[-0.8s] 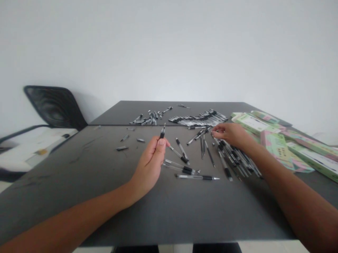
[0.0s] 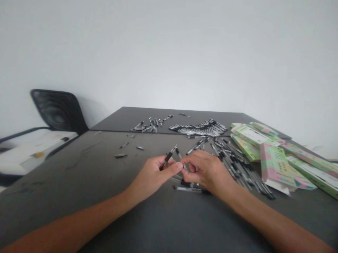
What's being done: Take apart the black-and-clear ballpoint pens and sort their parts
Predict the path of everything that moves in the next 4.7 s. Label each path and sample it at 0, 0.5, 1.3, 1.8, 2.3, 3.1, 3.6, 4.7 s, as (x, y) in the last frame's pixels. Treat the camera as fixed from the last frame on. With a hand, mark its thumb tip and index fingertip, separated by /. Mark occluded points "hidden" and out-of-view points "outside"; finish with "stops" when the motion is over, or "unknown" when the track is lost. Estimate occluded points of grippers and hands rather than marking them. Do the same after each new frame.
black-and-clear ballpoint pen: (168, 157) (166, 153) (175, 165) (180, 168) (180, 167) (180, 166) (180, 169) (178, 166)
silver cone pen tip: (183, 166) (180, 161) (189, 153) (187, 155) (187, 155) (184, 159) stops
left hand: (182, 164)/(179, 171) (181, 158)/(179, 166) (177, 161)/(172, 185) (176, 166)/(174, 189) (177, 166)/(174, 190) (176, 167)/(174, 189) (178, 170)/(177, 192) (178, 171)/(178, 190)
right hand: (185, 167)/(182, 168) (182, 162)/(178, 160) (195, 147)/(187, 146) (191, 155)/(183, 153) (189, 155)/(184, 151) (181, 160)/(180, 160) (181, 162)/(178, 160) (187, 158)/(172, 155)

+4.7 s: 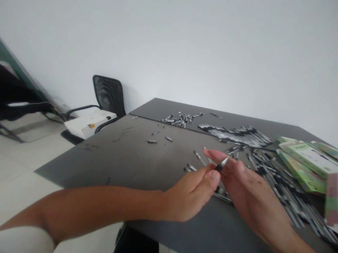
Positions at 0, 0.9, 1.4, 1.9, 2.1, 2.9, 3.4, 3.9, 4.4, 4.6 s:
black-and-clear ballpoint pen: (219, 168) (218, 170) (218, 169) (216, 169) (216, 165) (238, 150) (222, 152) (208, 140) stops
silver cone pen tip: (224, 162) (225, 163) (223, 162) (222, 161) (220, 158) (248, 139) (228, 141) (209, 126) stops
left hand: (220, 173)/(213, 192) (218, 173)/(211, 193) (214, 173)/(207, 193) (214, 172)/(207, 193) (214, 168)/(206, 189) (222, 169)/(221, 177) (218, 166)/(221, 169) (210, 153)/(211, 150) stops
right hand: (234, 162)/(211, 155) (221, 165)/(212, 161) (223, 167)/(211, 160) (222, 166)/(212, 159) (218, 169)/(209, 156) (239, 148)/(232, 144) (246, 148)/(246, 136) (263, 156)/(262, 153) (266, 159)/(271, 159) (265, 160)/(272, 161)

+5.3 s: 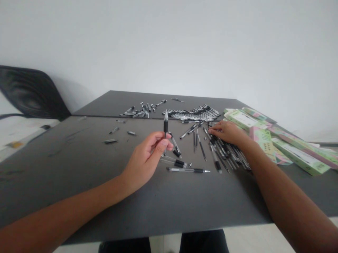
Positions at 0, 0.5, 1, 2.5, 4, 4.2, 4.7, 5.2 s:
black-and-clear ballpoint pen: (166, 127) (168, 129) (179, 140) (182, 145) (180, 145) (179, 141) (185, 106) (165, 115)
silver cone pen tip: (166, 115) (169, 117) (184, 128) hidden hidden hidden hidden hidden
clear pen cap: hidden hidden (195, 117) (188, 129) (185, 132) (184, 125) (187, 92) hidden
left hand: (167, 140)/(170, 138) (168, 141)/(171, 140) (176, 151)/(179, 153) (179, 157)/(183, 161) (178, 157)/(182, 165) (177, 153)/(182, 161) (177, 152)/(182, 161) (187, 176)/(183, 170)
right hand: (210, 130)/(209, 131) (209, 128)/(209, 129) (195, 119)/(189, 113) (188, 136)/(183, 115) (186, 138)/(178, 122) (183, 138)/(180, 114) (180, 111)/(179, 118) (169, 118)/(170, 116)

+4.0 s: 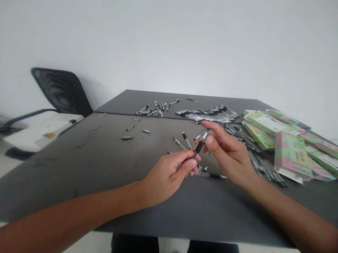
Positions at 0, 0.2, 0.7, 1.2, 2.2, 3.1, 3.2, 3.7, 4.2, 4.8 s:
black-and-clear ballpoint pen: (199, 148) (196, 143) (204, 107) (179, 115) (179, 115) (180, 115) (182, 115) hidden hidden hidden
clear pen cap: (205, 135) (203, 127) (208, 92) hidden hidden hidden hidden hidden hidden hidden
left hand: (195, 160)/(199, 169) (195, 156)/(199, 165) (195, 155)/(198, 165) (205, 182)/(199, 174) (204, 186)/(200, 180) (202, 183)/(196, 182) (202, 184)/(195, 183) (200, 180)/(190, 185) (198, 182)/(190, 186) (200, 184)/(192, 188)
right hand: (205, 141)/(197, 124) (203, 141)/(200, 116) (199, 112)/(196, 119) (182, 118)/(183, 116) (182, 118)/(183, 116) (183, 116)/(185, 112) (185, 113)/(189, 110) (216, 134)/(216, 133) (218, 123)/(213, 122) (209, 124)/(207, 123)

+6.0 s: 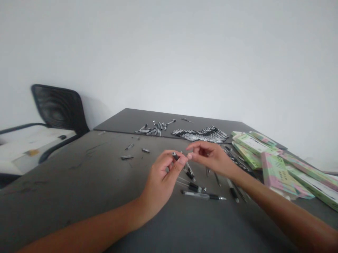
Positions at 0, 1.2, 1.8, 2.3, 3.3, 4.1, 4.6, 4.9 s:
clear pen barrel with black grip: (177, 157) (185, 168) (187, 169) (188, 169) (196, 189) (197, 190) (196, 185) (189, 178)
thin black ink refill: hidden hidden (209, 142) (225, 151) (231, 155) (230, 153) (227, 152) (222, 147)
left hand: (184, 158)/(187, 163) (193, 170)/(192, 178) (194, 172)/(195, 176) (194, 174)/(196, 178) (204, 198)/(204, 194) (205, 199)/(205, 195) (202, 193)/(203, 190) (195, 183)/(198, 185)
right hand: (188, 154)/(187, 152) (201, 143)/(201, 145) (208, 134)/(207, 138) (212, 142)/(207, 138) (223, 160)/(212, 171) (219, 160)/(209, 171) (221, 155)/(208, 164) (217, 149)/(206, 159)

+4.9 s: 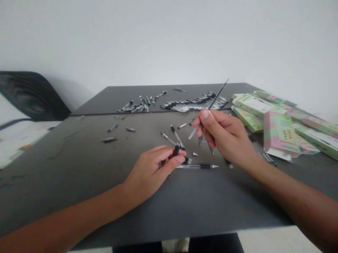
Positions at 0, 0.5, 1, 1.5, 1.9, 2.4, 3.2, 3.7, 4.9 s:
clear pen barrel with black grip: (175, 152) (175, 151) (179, 157) (179, 162) (177, 174) (180, 169) (183, 163) (181, 159) (171, 152)
thin black ink refill: (209, 108) (216, 102) (214, 113) (220, 113) (231, 125) (229, 128) (204, 126) hidden (169, 145)
left hand: (182, 156)/(186, 157) (179, 155)/(183, 162) (183, 161)/(189, 161) (186, 166)/(190, 166) (182, 171)/(193, 165) (188, 173)/(191, 171) (191, 172)/(186, 177) (187, 168)/(192, 170) (173, 153)/(179, 148)
right hand: (202, 111)/(191, 128) (210, 101)/(200, 117) (205, 114)/(191, 133) (209, 120)/(192, 137) (205, 144)/(194, 168) (201, 145)/(197, 173) (184, 151)/(185, 167) (181, 154)/(168, 137) (214, 134)/(212, 133)

